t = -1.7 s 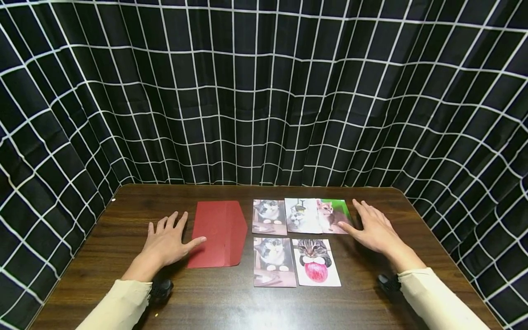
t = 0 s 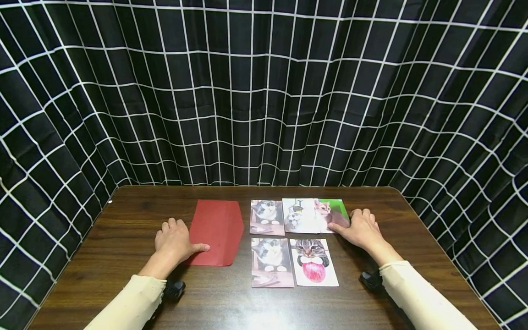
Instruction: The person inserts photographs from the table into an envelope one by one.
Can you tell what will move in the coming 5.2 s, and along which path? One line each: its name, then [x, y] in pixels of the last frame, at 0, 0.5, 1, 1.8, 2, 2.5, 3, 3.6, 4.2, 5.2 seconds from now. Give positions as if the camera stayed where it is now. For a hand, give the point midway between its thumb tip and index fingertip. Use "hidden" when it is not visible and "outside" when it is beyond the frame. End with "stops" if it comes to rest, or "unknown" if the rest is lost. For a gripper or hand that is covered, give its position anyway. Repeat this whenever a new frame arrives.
red envelope: [214, 233] [211, 229] [212, 229] [210, 227] [211, 227] [208, 225] [206, 224] [206, 221] [206, 218] [217, 217]
ginger cat photo with green background: [332, 215] [332, 215] [332, 215] [332, 215] [332, 215] [332, 215] [335, 217] [341, 212] [331, 204] [282, 206]
left hand: [213, 232] [209, 232] [209, 232] [207, 228] [206, 229] [205, 229] [205, 222] [212, 219] [212, 219] [222, 218]
right hand: [346, 217] [346, 219] [346, 220] [347, 218] [347, 218] [348, 216] [354, 217] [360, 212] [350, 207] [306, 208]

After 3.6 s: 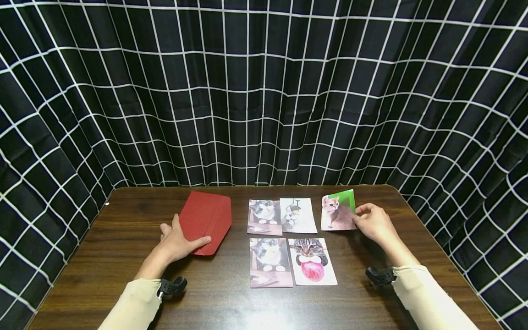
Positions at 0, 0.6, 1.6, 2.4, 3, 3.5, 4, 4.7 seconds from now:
red envelope: [204, 222] [204, 218] [215, 218] [218, 218] [221, 219] [221, 218] [224, 218] [225, 217]
ginger cat photo with green background: [339, 211] [329, 203] [280, 206] [254, 208] [246, 209] [244, 208] [242, 208] [239, 208]
left hand: [210, 219] [210, 220] [220, 219] [225, 220] [227, 220] [227, 220] [231, 219] [232, 219]
right hand: [358, 211] [348, 206] [304, 207] [281, 208] [274, 209] [271, 209] [267, 206] [259, 207]

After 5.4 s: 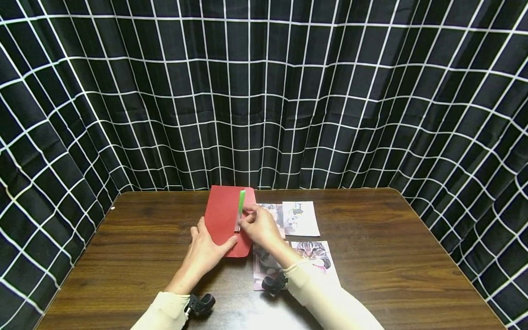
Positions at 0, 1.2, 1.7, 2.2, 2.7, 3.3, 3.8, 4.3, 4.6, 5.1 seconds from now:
white kitten photo with lantern: [300, 218] [300, 218] [300, 218] [300, 218] [302, 217] [303, 217] [302, 217] [302, 218] [304, 215] [305, 205]
right hand: [255, 210] [284, 206] [309, 208] [318, 215] [320, 220] [320, 223] [320, 223] [326, 218] [327, 214] [326, 203]

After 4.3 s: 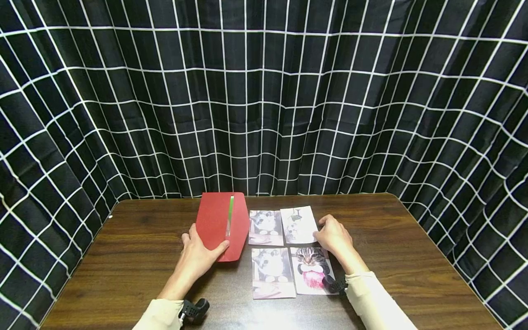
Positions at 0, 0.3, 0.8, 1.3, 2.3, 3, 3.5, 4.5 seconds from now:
white kitten photo with lantern: [299, 225] [301, 222] [303, 211] [294, 202] [267, 204] [251, 212] [247, 214] [241, 215]
right hand: [324, 223] [325, 219] [324, 208] [317, 203] [294, 206] [279, 211] [274, 213] [267, 216]

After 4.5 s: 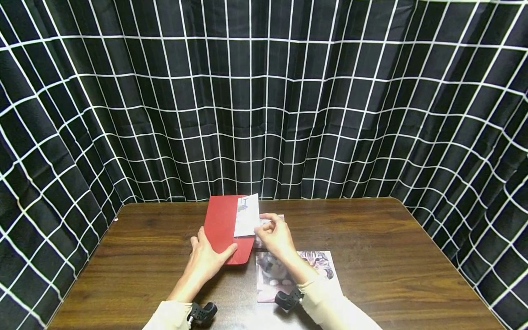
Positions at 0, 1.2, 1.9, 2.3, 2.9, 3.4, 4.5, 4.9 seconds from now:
white kitten photo with lantern: [247, 216] [242, 218] [240, 218] [240, 218] [238, 218] [235, 217] stops
right hand: [270, 219] [260, 220] [258, 221] [255, 220] [255, 221] [267, 219] [292, 224] [293, 227]

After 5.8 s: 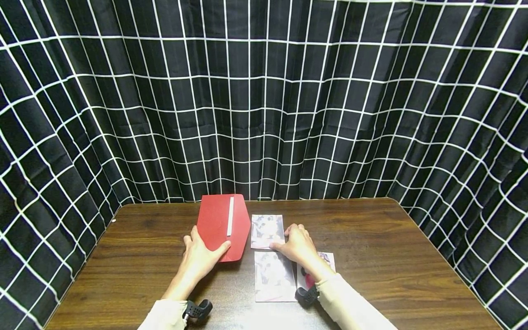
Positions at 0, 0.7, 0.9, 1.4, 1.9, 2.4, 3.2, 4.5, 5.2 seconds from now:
gray and white kitten photo: [267, 231] [265, 231] [265, 230] [264, 231] [267, 221] [269, 209] [257, 207] [244, 212] [244, 213]
right hand: [289, 234] [288, 234] [288, 233] [291, 226] [292, 219] [295, 211] [286, 209] [276, 214] [272, 214]

